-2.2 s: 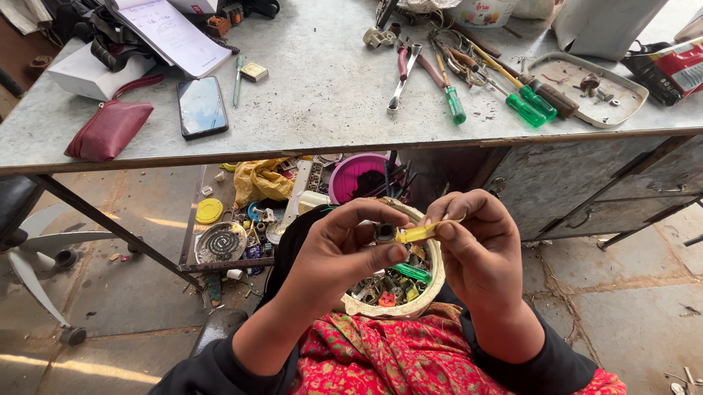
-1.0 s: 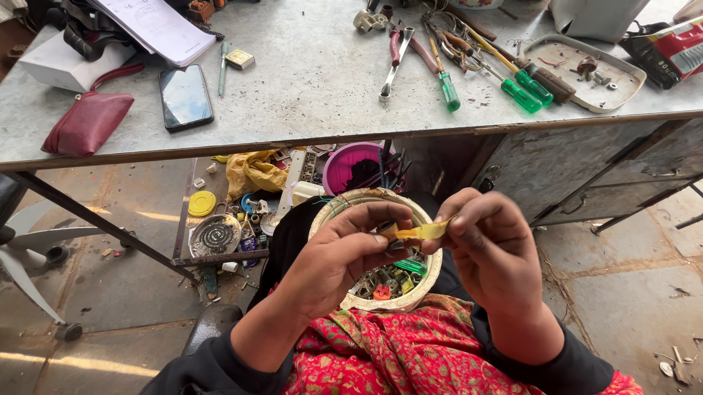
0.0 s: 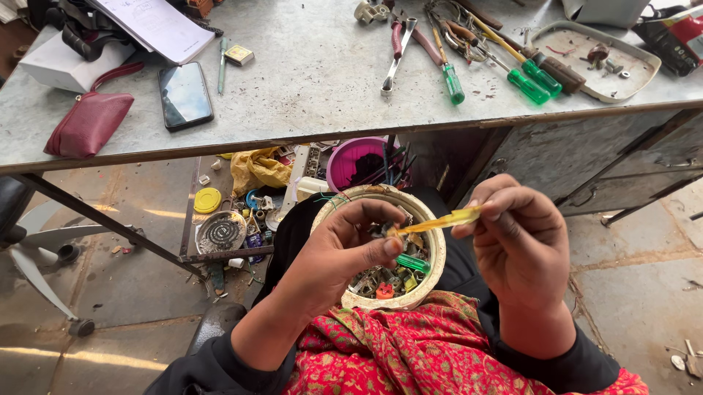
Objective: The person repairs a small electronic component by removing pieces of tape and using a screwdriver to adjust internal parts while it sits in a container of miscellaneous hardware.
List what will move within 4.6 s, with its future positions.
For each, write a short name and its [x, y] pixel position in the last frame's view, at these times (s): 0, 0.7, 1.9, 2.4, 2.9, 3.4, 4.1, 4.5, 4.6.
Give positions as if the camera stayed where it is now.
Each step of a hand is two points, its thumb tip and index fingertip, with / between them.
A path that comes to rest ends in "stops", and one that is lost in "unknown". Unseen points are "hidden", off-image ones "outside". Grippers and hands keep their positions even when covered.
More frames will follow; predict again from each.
small copper-wound transformer coil: [387, 233] [399, 227] [398, 237] [395, 240] [400, 241] [408, 241] [412, 247] stops
strip of yellow tape: [442, 222] [405, 203] [414, 234] [494, 174] hidden hidden hidden hidden hidden
left hand: [394, 244]/[401, 217] [393, 240]/[395, 209] [408, 254]/[413, 217] [406, 260]/[400, 226] [396, 255]/[406, 218] [399, 255]/[408, 219] [407, 261]/[420, 227] [406, 271]/[421, 227] [405, 268]/[421, 226]
right hand: [498, 209]/[490, 213] [412, 265]/[430, 193] [424, 244]/[433, 242] [492, 181]/[498, 162] [415, 266]/[420, 232] [416, 253]/[427, 234] [425, 244]/[427, 233] [432, 255]/[428, 244] [430, 255]/[427, 244]

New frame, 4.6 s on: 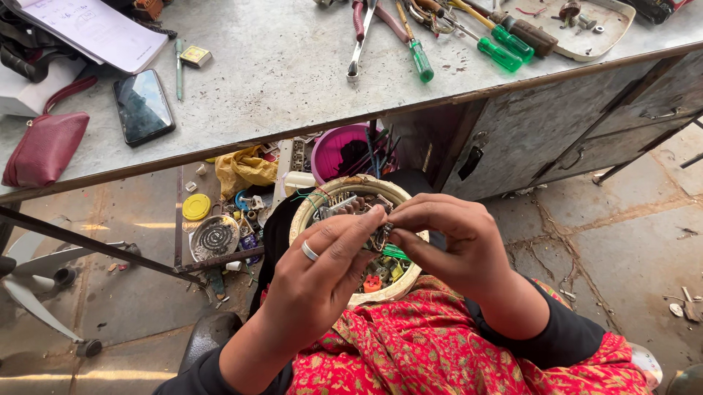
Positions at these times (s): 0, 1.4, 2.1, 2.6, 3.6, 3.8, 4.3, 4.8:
small copper-wound transformer coil: [380, 236] [372, 237] [371, 232] [376, 229] [372, 226] [367, 223] [371, 225] [372, 228]
left hand: [371, 253]/[377, 209] [362, 250]/[369, 199] [364, 245]/[369, 197] [366, 247]/[376, 202] [366, 244]/[369, 197] [368, 245]/[363, 194] [361, 244]/[376, 203] [360, 247]/[377, 206]
right hand: [400, 237]/[394, 226] [387, 258]/[395, 242] [390, 251]/[399, 239] [398, 231]/[395, 216] [397, 229]/[396, 218] [390, 228]/[384, 207] [390, 218]/[389, 206] [388, 228]/[387, 211]

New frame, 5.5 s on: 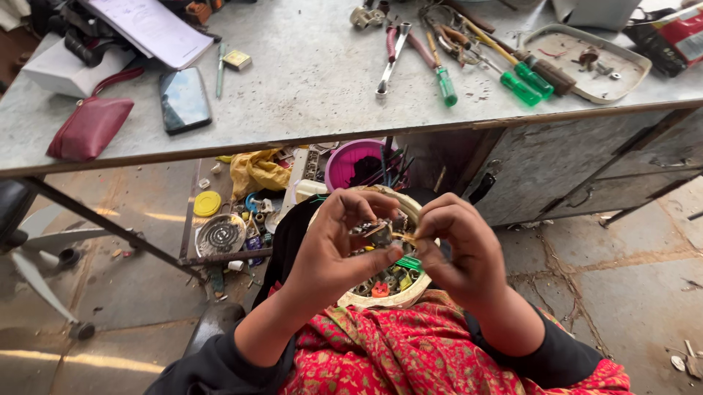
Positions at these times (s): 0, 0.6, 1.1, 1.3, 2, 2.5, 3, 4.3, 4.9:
small copper-wound transformer coil: [376, 233] [372, 225] [381, 236] [380, 226] [375, 209] [385, 220] [398, 237] [398, 244] [385, 248]
narrow strip of yellowish tape: [404, 236] [401, 243] [417, 230] [432, 233] hidden hidden hidden hidden hidden
left hand: [397, 252]/[377, 211] [383, 244]/[384, 216] [385, 257]/[398, 220] [382, 241]/[389, 215] [368, 220]/[385, 193] [391, 239]/[390, 202] [403, 256]/[400, 223] [392, 257]/[397, 228] [385, 252]/[385, 239]
right hand: [420, 247]/[422, 234] [428, 254]/[426, 247] [457, 218]/[452, 216] [457, 224]/[454, 220] [515, 154]/[520, 137] [426, 228]/[424, 200] [418, 247]/[416, 233] [427, 235]/[420, 217] [552, 161]/[551, 158]

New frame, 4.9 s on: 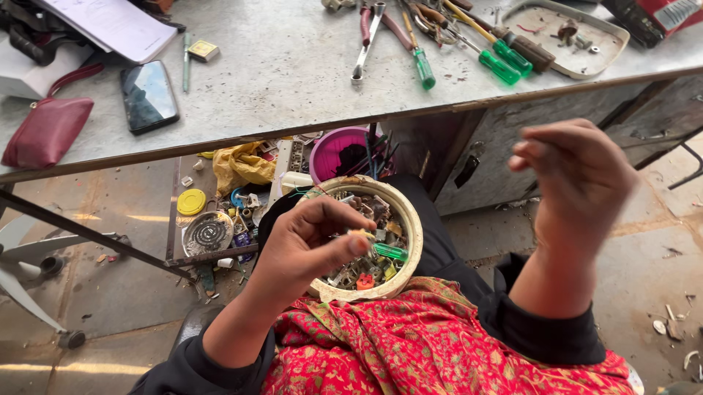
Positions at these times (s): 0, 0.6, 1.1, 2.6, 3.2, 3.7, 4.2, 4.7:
small copper-wound transformer coil: [360, 238] [374, 228] [356, 205] [359, 229] [368, 245] [330, 190] [354, 224] [360, 247]
thin copper wire: hidden hidden hidden [388, 230] [412, 215] [373, 200] [405, 208] [409, 218]
left hand: [360, 242]/[361, 228] [356, 232]/[374, 209] [358, 220]/[356, 191] [375, 234]/[374, 208] [380, 265]/[386, 231] [330, 200]/[328, 176] [363, 234]/[376, 208] [360, 264]/[374, 237]
right hand: [528, 136]/[527, 132] [398, 222]/[397, 206] [388, 245]/[393, 233] [415, 219]/[409, 214] [461, 173]/[453, 173] [447, 180]/[439, 183] [483, 180]/[475, 180] [480, 151]/[479, 154]

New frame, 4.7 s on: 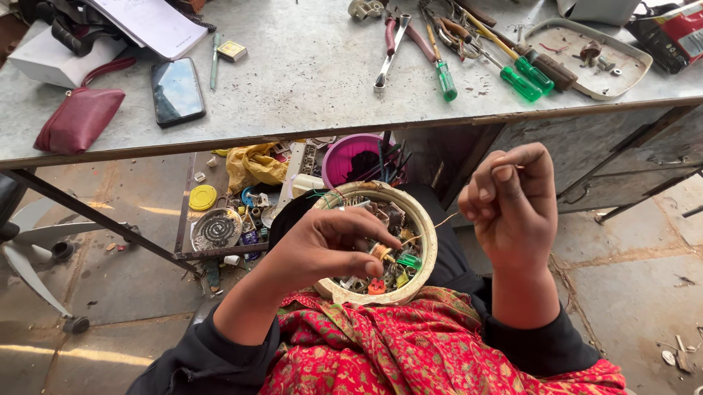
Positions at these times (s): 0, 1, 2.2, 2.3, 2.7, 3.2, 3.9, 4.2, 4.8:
small copper-wound transformer coil: [380, 253] [359, 202] [352, 194] [353, 191] [398, 237] [396, 231] [369, 221] [363, 215] [402, 261]
thin copper wire: [431, 228] [380, 215] [402, 200] [403, 199] [426, 221] [411, 221] [390, 222] [409, 240] [451, 204]
left hand: [379, 270]/[394, 244] [362, 212]/[354, 193] [355, 208]/[358, 172] [355, 207]/[362, 177] [397, 256]/[406, 222] [389, 255]/[404, 240] [370, 242]/[375, 212] [357, 227]/[363, 195] [389, 275]/[402, 250]
right hand: [506, 168]/[504, 171] [401, 235]/[393, 218] [440, 211]/[435, 209] [446, 212]/[438, 213] [513, 174]/[490, 195] [393, 224]/[400, 200] [408, 233]/[392, 220] [448, 263]/[444, 245] [482, 175]/[479, 168]

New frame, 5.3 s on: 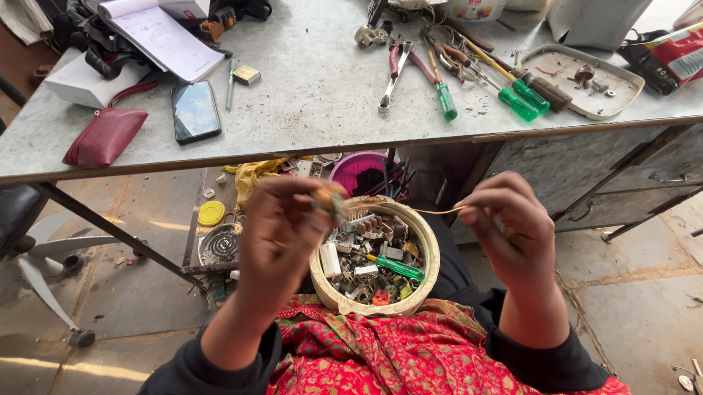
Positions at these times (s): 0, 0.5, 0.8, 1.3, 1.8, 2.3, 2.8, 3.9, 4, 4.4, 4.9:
small copper-wound transformer coil: [328, 201] [395, 256] [386, 256] [295, 190] [407, 268] [336, 210] [123, 161] [308, 252] [290, 235] [148, 170] [145, 162]
thin copper wire: [412, 210] [414, 253] [407, 236] [394, 206] [451, 256] [409, 193] [338, 195] [503, 240] [487, 217] [384, 169] [362, 242]
left hand: [327, 218]/[318, 190] [388, 268]/[406, 242] [375, 262]/[388, 231] [299, 205]/[279, 185] [412, 283]/[416, 252] [350, 216]/[356, 206] [153, 151]/[143, 152] [327, 270]/[334, 266] [312, 256]/[318, 252] [175, 159]/[182, 171] [179, 142]/[174, 148]
right hand: [458, 215]/[457, 209] [409, 260]/[399, 207] [432, 239]/[427, 237] [457, 215]/[449, 226] [523, 209]/[529, 216] [470, 196]/[473, 158] [476, 231]/[468, 223] outside [683, 175]/outside [532, 178]/[535, 179] [569, 340]/[547, 342]

